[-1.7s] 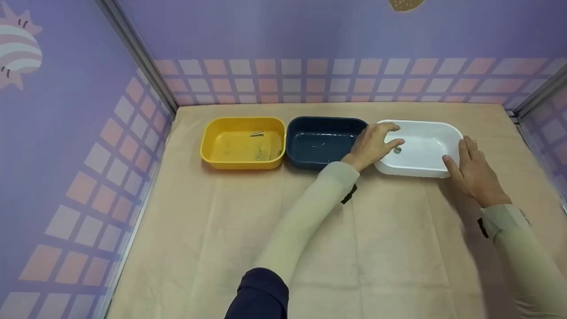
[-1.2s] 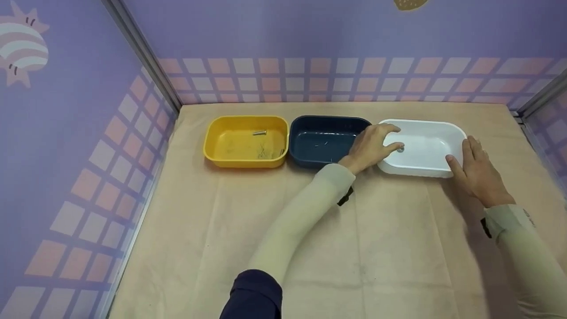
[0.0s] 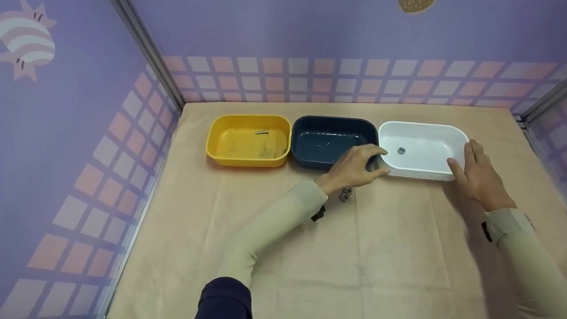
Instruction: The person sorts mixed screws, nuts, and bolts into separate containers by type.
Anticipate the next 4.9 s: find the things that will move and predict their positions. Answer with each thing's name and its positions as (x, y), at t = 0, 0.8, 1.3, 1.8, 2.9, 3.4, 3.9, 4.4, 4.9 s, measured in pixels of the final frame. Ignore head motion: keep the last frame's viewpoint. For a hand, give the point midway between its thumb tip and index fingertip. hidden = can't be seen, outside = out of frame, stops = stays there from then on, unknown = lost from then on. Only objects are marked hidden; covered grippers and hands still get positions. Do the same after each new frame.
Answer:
left hand: (384, 159) (375, 176) (358, 184) (347, 194) (343, 196) (344, 196) (344, 196) (342, 192) (347, 190)

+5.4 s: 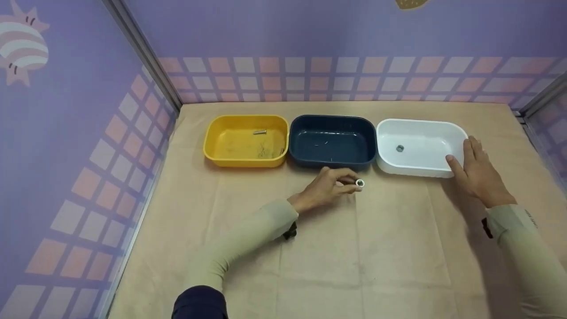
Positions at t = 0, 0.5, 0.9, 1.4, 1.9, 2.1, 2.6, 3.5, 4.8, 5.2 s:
silver hex nut: (360, 183) (373, 172) (386, 164) (401, 154) (414, 147) (421, 143) (419, 136) hidden (393, 144) (393, 144)
left hand: (358, 183) (371, 172) (383, 164) (399, 154) (412, 147) (418, 143) (417, 136) (408, 128) (387, 136) (378, 141)

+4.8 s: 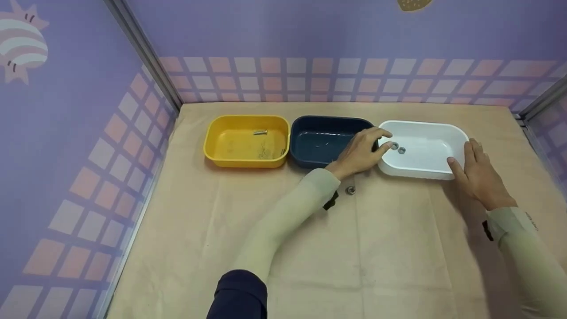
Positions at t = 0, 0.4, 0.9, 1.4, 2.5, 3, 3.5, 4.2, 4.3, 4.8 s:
left hand: (388, 137) (380, 143) (371, 154) (363, 167) (351, 187) stops

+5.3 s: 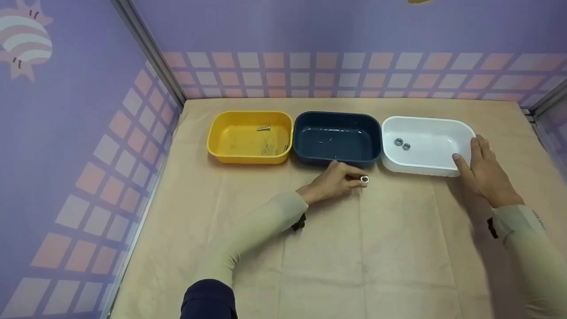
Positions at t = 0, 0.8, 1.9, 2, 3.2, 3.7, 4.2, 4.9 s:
silver hex nut: (364, 179) (384, 169) (411, 151) (414, 150) (424, 141) (419, 138) (418, 163) (418, 163)
left hand: (364, 177) (385, 167) (411, 150) (413, 149) (424, 140) (418, 136) (412, 133) (402, 130)

